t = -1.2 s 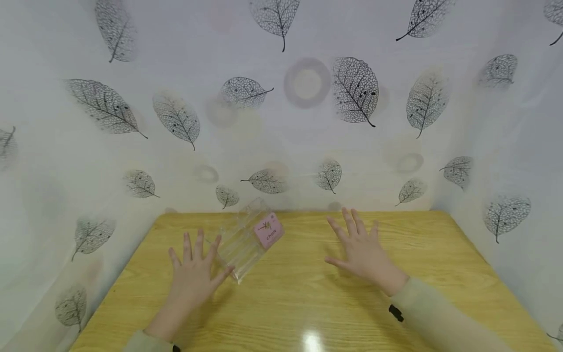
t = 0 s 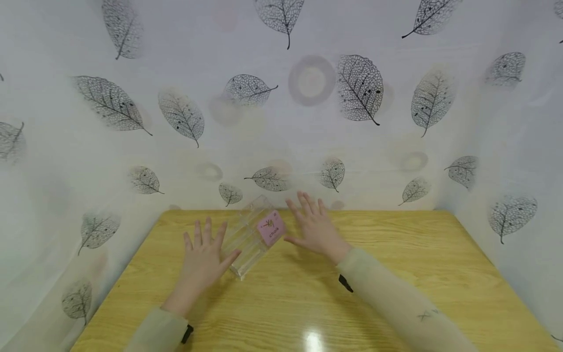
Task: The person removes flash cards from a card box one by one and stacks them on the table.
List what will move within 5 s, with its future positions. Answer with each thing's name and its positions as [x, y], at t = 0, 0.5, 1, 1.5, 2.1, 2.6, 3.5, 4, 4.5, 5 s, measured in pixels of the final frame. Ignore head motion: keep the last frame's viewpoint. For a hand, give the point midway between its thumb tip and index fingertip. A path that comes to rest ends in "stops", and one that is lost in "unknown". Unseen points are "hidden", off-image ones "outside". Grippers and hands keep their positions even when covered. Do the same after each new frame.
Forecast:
clear plastic card box: [249, 237] [249, 237] [250, 236] [253, 238] [257, 240] [264, 241] [278, 243] [285, 244] [291, 247] hidden
pink chalk flash card: [272, 228] [272, 228] [268, 229] [267, 232] [272, 235] [283, 239] [301, 243] [307, 249] [314, 256] hidden
right hand: [286, 219] [276, 221] [267, 223] [263, 227] [268, 229] [280, 223] [303, 228] [312, 237] unknown

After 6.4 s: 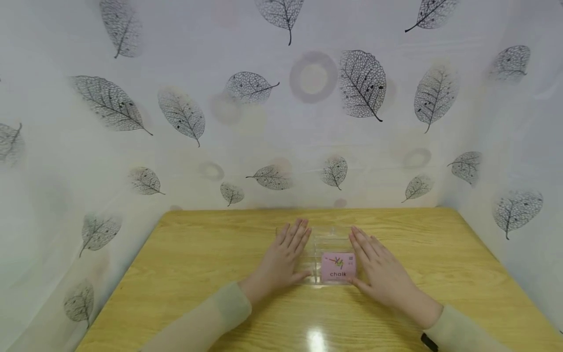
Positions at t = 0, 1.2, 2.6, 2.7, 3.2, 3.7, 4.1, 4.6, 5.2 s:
right hand: [349, 258] [350, 258] [359, 246] [360, 245] [360, 248] [357, 251] [355, 256] stops

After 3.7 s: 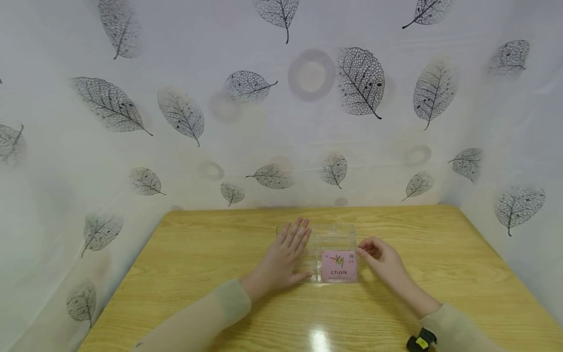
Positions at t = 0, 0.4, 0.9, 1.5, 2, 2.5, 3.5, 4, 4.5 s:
pink chalk flash card: [340, 266] [340, 266] [340, 265] [340, 264] [341, 262] [342, 259] [351, 255] [359, 256] [368, 255]
right hand: [358, 250] [356, 255] [355, 257] [355, 256] [357, 253] [357, 250] [365, 244] [371, 242] [381, 241]

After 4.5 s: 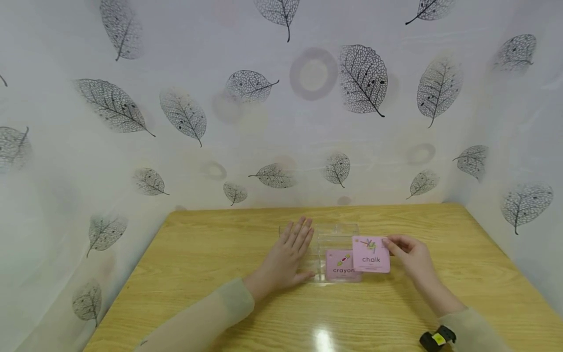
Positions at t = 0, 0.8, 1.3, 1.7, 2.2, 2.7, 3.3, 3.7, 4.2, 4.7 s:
pink chalk flash card: [371, 254] [382, 256] [384, 257] [384, 258] [389, 264] [388, 264] [388, 264] [381, 272] stops
right hand: [385, 240] [395, 241] [398, 242] [399, 243] [400, 247] stops

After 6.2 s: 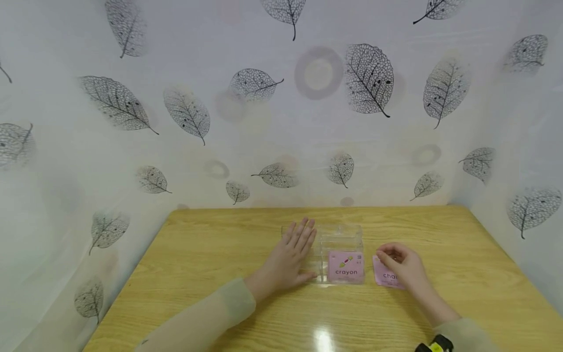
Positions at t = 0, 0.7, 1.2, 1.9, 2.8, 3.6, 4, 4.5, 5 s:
right hand: [378, 253] [371, 255] [367, 256] [364, 256] stops

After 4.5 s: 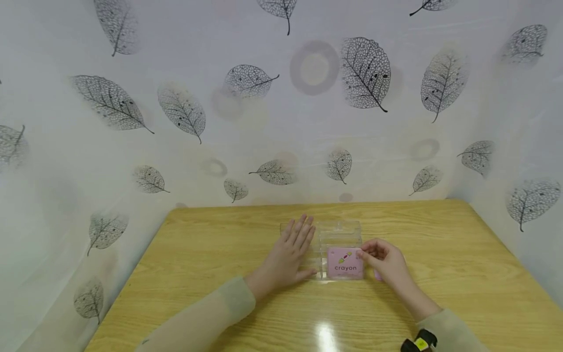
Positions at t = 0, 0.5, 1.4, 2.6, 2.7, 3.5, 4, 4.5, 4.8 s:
pink crayon flash card: [345, 262] [345, 262] [346, 256] [354, 252] [355, 252] [363, 252] [368, 252] [374, 253] [379, 253]
right hand: [360, 252] [360, 252] [362, 247] [369, 241] [371, 241] [378, 240] [384, 241] [390, 241] [395, 241]

